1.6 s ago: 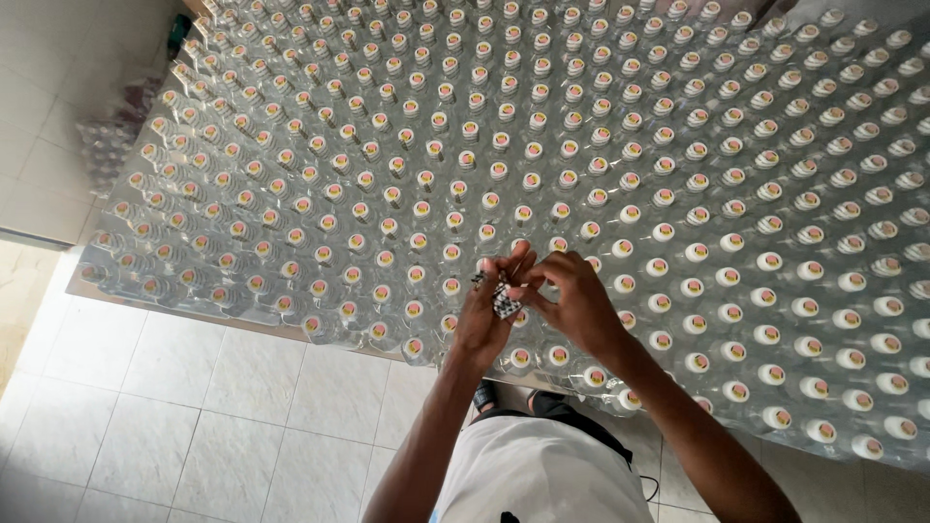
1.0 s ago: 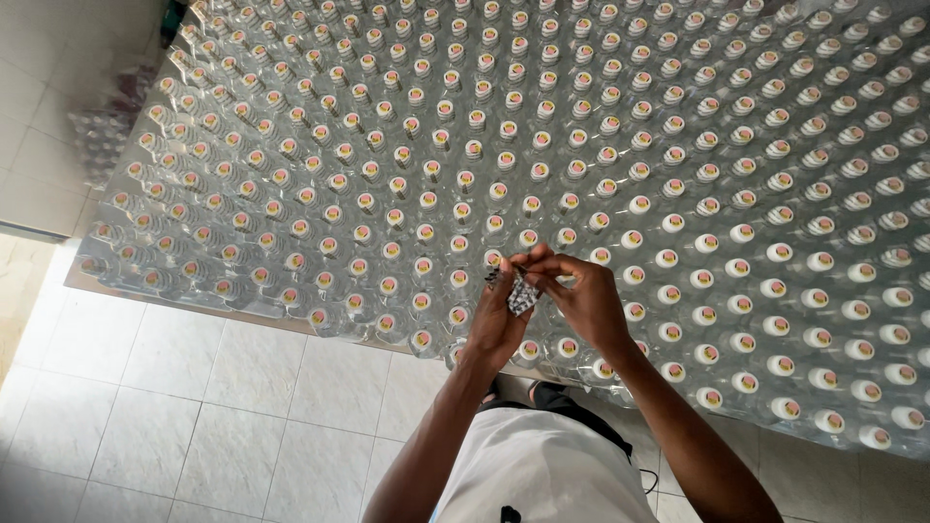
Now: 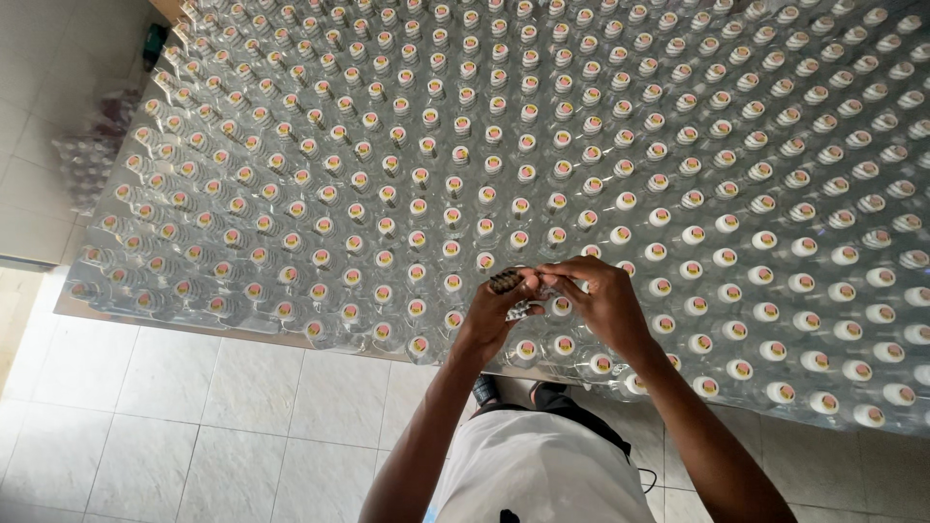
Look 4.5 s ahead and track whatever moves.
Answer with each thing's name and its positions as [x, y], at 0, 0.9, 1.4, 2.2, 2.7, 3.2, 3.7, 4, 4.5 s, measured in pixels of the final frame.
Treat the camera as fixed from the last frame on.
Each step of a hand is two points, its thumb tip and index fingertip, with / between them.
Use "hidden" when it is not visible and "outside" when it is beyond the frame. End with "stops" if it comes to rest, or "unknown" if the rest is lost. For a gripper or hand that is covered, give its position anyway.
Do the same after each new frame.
stack of patterned plastic cap seals: [510, 293] [506, 280] [496, 255] [494, 253] [502, 260] [505, 267] [465, 257] [478, 299] [493, 316]
clear plastic cap seal: [546, 285] [540, 282] [535, 273] [523, 262] [520, 266] [517, 269] [520, 275] hidden hidden
left hand: [536, 278]/[538, 277] [537, 278]/[537, 270] [529, 267]/[528, 256] [520, 259]/[521, 248] [509, 261]/[512, 256] [509, 269]/[513, 263] [497, 256]/[491, 243] [457, 268]/[483, 260] [473, 287]/[498, 275]
right hand: [549, 277]/[539, 267] [555, 284]/[547, 282] [549, 283]/[550, 280] [532, 267]/[533, 265] [528, 267]/[527, 264] [525, 279]/[528, 274] [521, 286]/[517, 264] [508, 290]/[507, 282] [498, 303]/[502, 292]

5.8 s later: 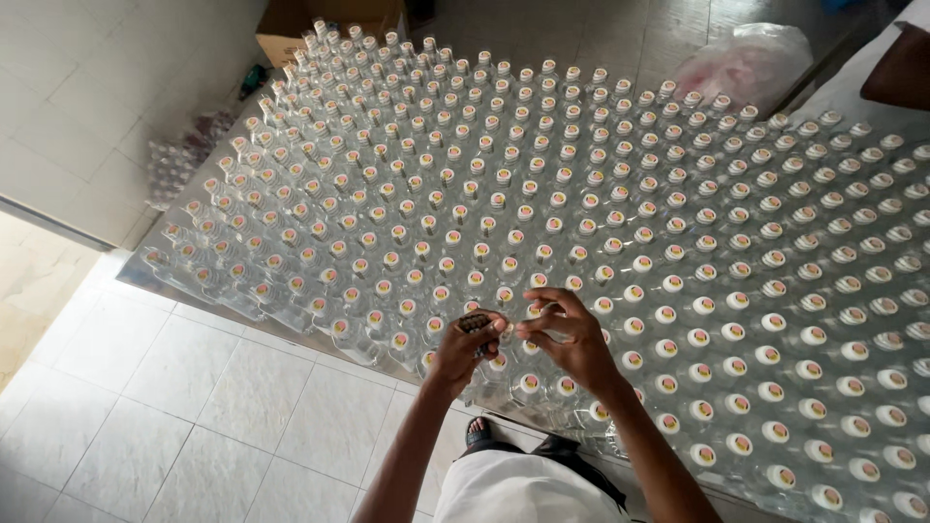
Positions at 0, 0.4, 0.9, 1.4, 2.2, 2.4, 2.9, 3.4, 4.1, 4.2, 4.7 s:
stack of patterned plastic cap seals: [477, 327] [494, 329] [512, 325] [520, 338] [504, 334] [496, 348] [506, 349] [523, 351] [515, 330] [507, 330] [480, 341]
clear plastic cap seal: [511, 328] [527, 331] [534, 329] [532, 340] [534, 342] [534, 342] hidden hidden hidden hidden hidden
clear plastic cap seal: hidden hidden hidden hidden hidden hidden hidden hidden [539, 327] [536, 341] [505, 343]
left hand: [503, 324]/[503, 324] [527, 332]/[521, 326] [532, 328]/[526, 327] [528, 347]/[528, 335] [537, 347]/[526, 322] [491, 304]/[522, 311] [512, 302]/[538, 317] [526, 317]/[549, 321] [521, 303]/[541, 321] [514, 305]/[529, 322] [506, 337]/[508, 346]
right hand: [519, 335]/[518, 327] [536, 334]/[532, 331] [545, 328]/[539, 328] [539, 342]/[534, 338] [544, 353]/[537, 327] [535, 332]/[535, 324] [514, 344]/[520, 338] [531, 341]/[532, 329] [556, 333]/[568, 323] [544, 337]/[552, 328] [510, 344]/[510, 334]

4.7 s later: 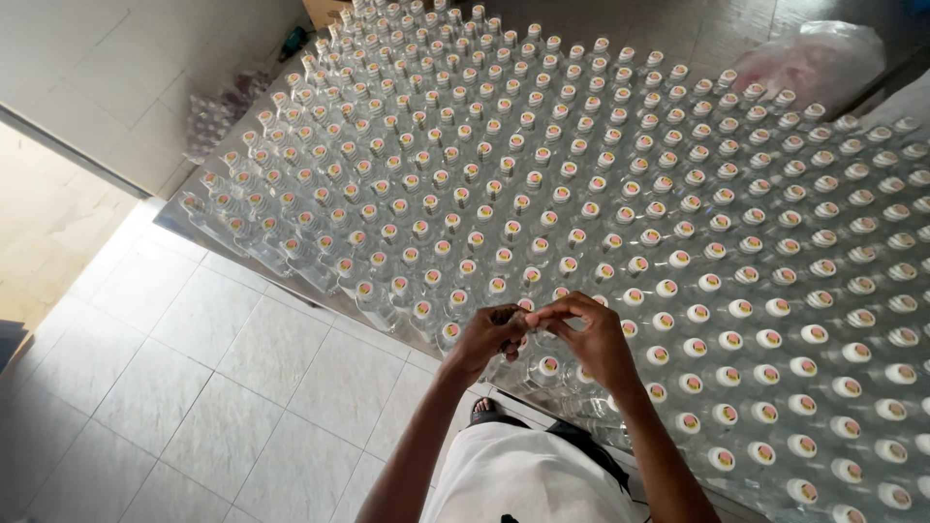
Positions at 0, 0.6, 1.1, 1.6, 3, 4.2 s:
stack of patterned plastic cap seals: [503, 318] [483, 314] [498, 316] hidden [552, 339] [699, 365]
left hand: [530, 318]/[531, 326] [518, 323]/[514, 317] [519, 326]/[519, 318] [511, 343]/[515, 331] [560, 295]/[585, 293] [739, 376]/[728, 369]
right hand: [535, 324]/[536, 314] [529, 333]/[533, 326] [532, 333]/[534, 329] [531, 344]/[527, 331] [561, 322]/[571, 314] [776, 400]/[783, 396]

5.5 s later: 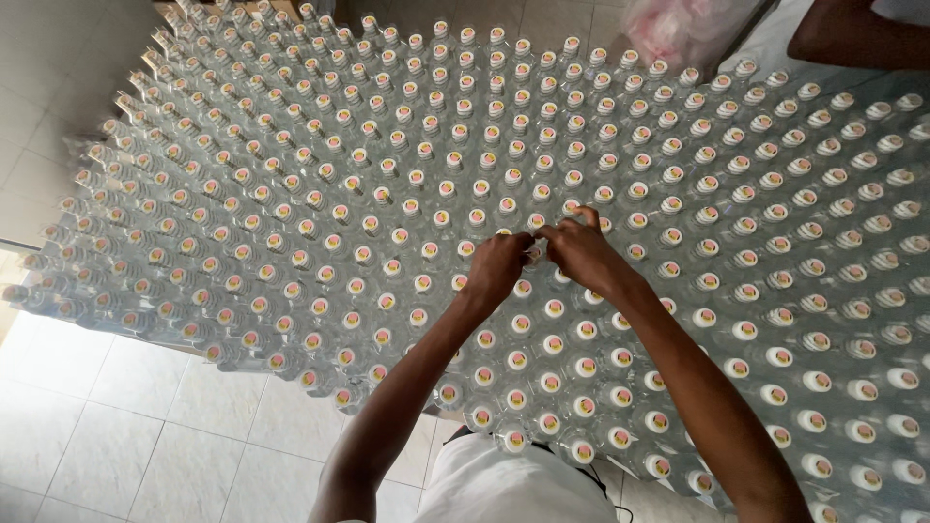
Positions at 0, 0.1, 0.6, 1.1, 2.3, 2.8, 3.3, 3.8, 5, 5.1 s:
stack of patterned plastic cap seals: hidden hidden hidden [531, 311] [527, 382] [482, 344] [483, 314] [500, 275] [507, 276] [509, 278]
clear plastic cap seal: hidden hidden hidden hidden [567, 384] [526, 346] [524, 325] [526, 275] [524, 280] [522, 282]
left hand: [525, 260]/[529, 250] [525, 261]/[530, 250] [523, 262]/[528, 244] [518, 266]/[555, 271] [562, 387]/[562, 377] [516, 346]/[517, 341] [516, 328]/[514, 314] [518, 283]/[520, 273] stops
right hand: [552, 256]/[541, 242] [551, 255]/[542, 244] [543, 265]/[542, 244] [538, 305]/[547, 296] [570, 396]/[562, 369] [527, 352]/[529, 345] [528, 334]/[532, 330] [537, 284]/[538, 281] stops

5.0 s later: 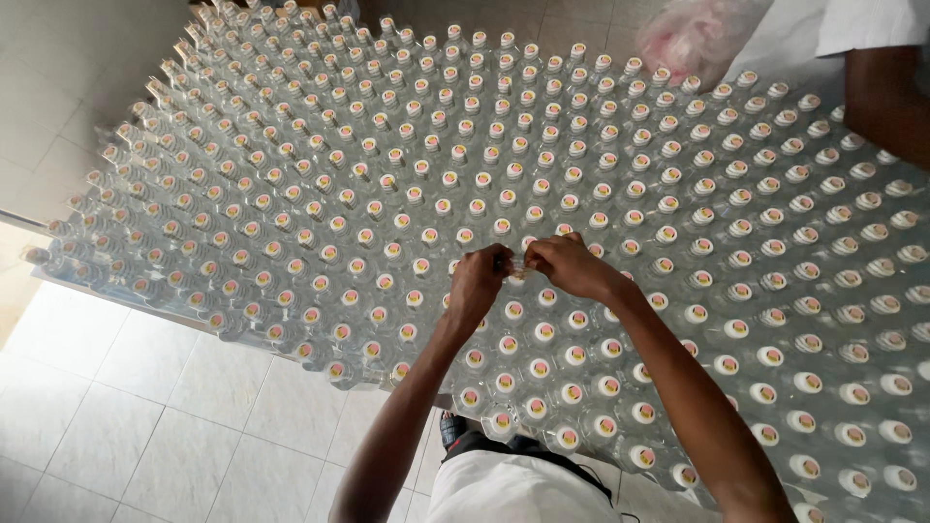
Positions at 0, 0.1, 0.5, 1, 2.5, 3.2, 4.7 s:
stack of patterned plastic cap seals: [501, 263] [504, 266] [486, 277] [462, 292] [435, 339] [457, 293] hidden
clear plastic cap seal: hidden hidden hidden hidden [444, 314] [479, 289] [477, 289]
left hand: [508, 269]/[511, 259] [508, 274]/[512, 262] [506, 281]/[513, 264] [479, 304]/[485, 287] [423, 302]/[451, 302] [482, 285]/[484, 297] [473, 300]/[476, 293]
right hand: [530, 268]/[534, 268] [526, 269]/[530, 270] [520, 294]/[520, 262] [523, 290]/[521, 272] [449, 320]/[455, 308] [486, 287]/[490, 283] [492, 292]/[495, 293]

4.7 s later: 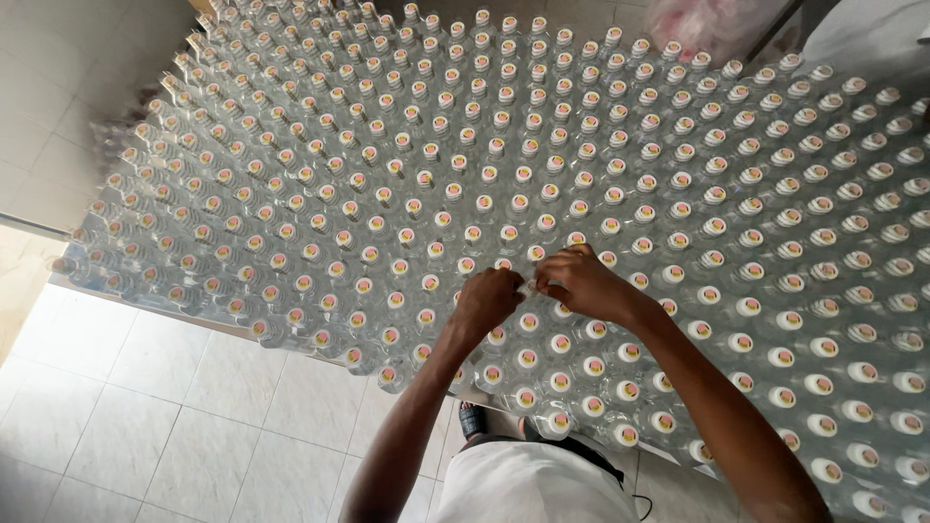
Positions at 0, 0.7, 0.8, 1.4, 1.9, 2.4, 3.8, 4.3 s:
stack of patterned plastic cap seals: hidden [469, 311] [478, 319] [472, 355] [501, 374] [538, 303] [500, 298] [480, 339]
clear plastic cap seal: hidden hidden hidden [490, 338] [538, 388] [568, 311] [564, 306] hidden
left hand: [520, 299]/[521, 291] [464, 275]/[493, 280] [465, 281]/[500, 283] [476, 317]/[496, 332] [536, 390]/[532, 387] [564, 306]/[563, 297] [530, 286]/[537, 291] [461, 297]/[488, 302]
right hand: [542, 290]/[544, 291] [524, 296]/[520, 279] [508, 298]/[506, 293] [501, 346]/[502, 340] [536, 397]/[533, 385] [577, 313]/[580, 311] [570, 323]/[563, 295] [482, 337]/[490, 328]

